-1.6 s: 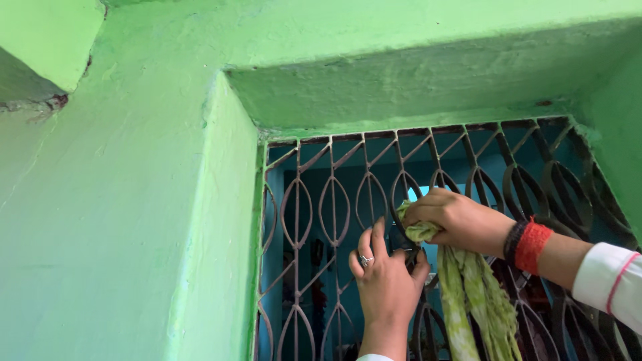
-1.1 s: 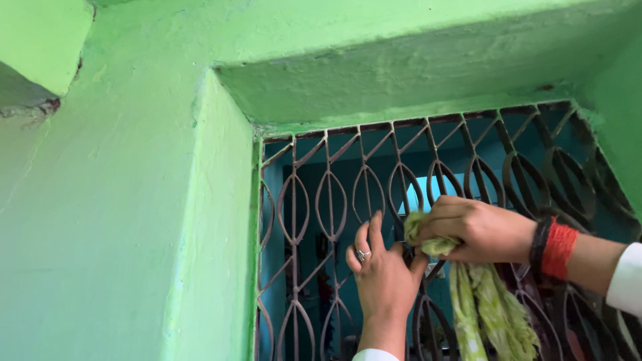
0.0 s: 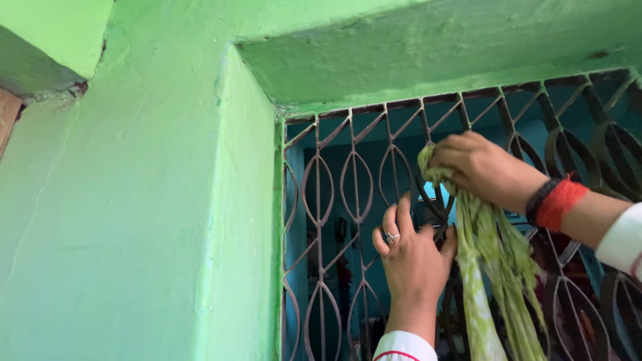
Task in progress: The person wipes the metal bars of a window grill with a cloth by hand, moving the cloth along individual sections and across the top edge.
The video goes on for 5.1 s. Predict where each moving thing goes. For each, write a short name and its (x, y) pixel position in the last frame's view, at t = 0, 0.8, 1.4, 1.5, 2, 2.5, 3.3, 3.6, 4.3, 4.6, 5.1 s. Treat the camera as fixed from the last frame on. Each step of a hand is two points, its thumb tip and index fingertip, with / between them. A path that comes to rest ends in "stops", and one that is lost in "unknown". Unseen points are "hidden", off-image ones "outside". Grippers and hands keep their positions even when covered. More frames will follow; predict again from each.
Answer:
green and white patterned cloth: (478, 241) (484, 240) (488, 234) (484, 230) (503, 254) (499, 253) (497, 261) (501, 271) (490, 266) (499, 277) (482, 249)
left hand: (453, 232)/(435, 238) (452, 237)/(435, 239) (452, 232)/(434, 238) (453, 234)/(433, 241) (449, 230)/(431, 242) (442, 232)/(425, 243) (449, 239)/(432, 250) (452, 243)/(428, 247) (448, 241)/(429, 247) (453, 246)/(428, 237) (453, 238)/(432, 244)
right hand: (447, 177)/(430, 161) (446, 176)/(424, 157) (448, 188)/(423, 173) (447, 172)/(422, 153) (468, 215)/(443, 192) (454, 208)/(434, 183) (454, 222)/(440, 194) (466, 235)/(447, 214) (457, 219)/(444, 194) (463, 242)/(429, 216) (435, 184)/(432, 159)

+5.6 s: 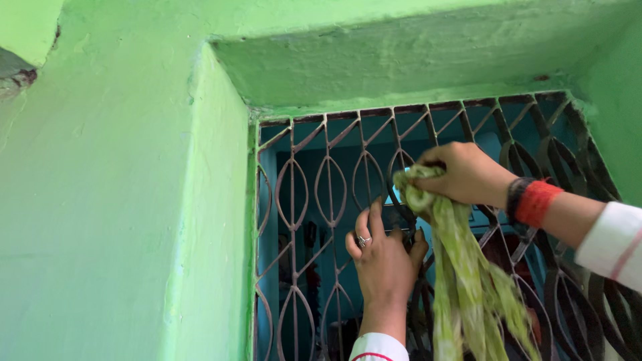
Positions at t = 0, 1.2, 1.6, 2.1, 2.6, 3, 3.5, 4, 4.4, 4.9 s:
green and white patterned cloth: (457, 251) (467, 272) (457, 263) (453, 264) (442, 246) (452, 245) (450, 263) (482, 244) (473, 251) (485, 258)
left hand: (422, 238)/(403, 241) (424, 244)/(403, 245) (418, 238)/(401, 249) (418, 237)/(399, 247) (421, 240)/(401, 242) (423, 240)/(401, 248) (420, 248)/(397, 245) (412, 238)/(394, 252) stops
right hand: (414, 185)/(419, 169) (441, 225)/(438, 203) (420, 204)/(415, 174) (445, 237)/(422, 212) (414, 199)/(393, 170) (432, 201)/(404, 187) (441, 240)/(413, 210) (454, 186)/(429, 160) (459, 216)/(431, 200) (457, 215)/(432, 192)

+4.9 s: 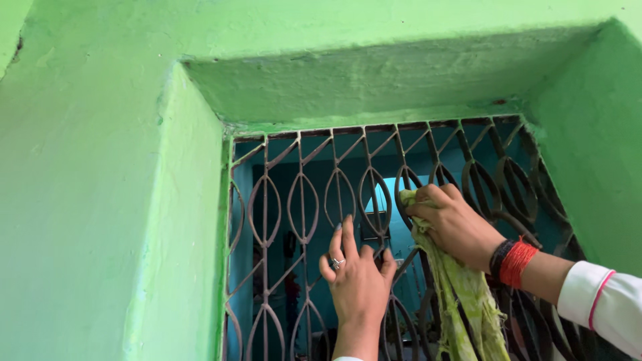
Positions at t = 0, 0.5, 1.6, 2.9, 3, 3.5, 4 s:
green and white patterned cloth: (453, 273) (453, 272) (449, 260) (459, 263) (462, 266) (455, 286) (453, 273)
right hand: (429, 232)/(406, 209) (417, 221)/(409, 206) (419, 190)/(409, 174) (423, 192)/(415, 176) (418, 187)/(413, 171) (433, 250)/(428, 226) (421, 204)/(410, 181)

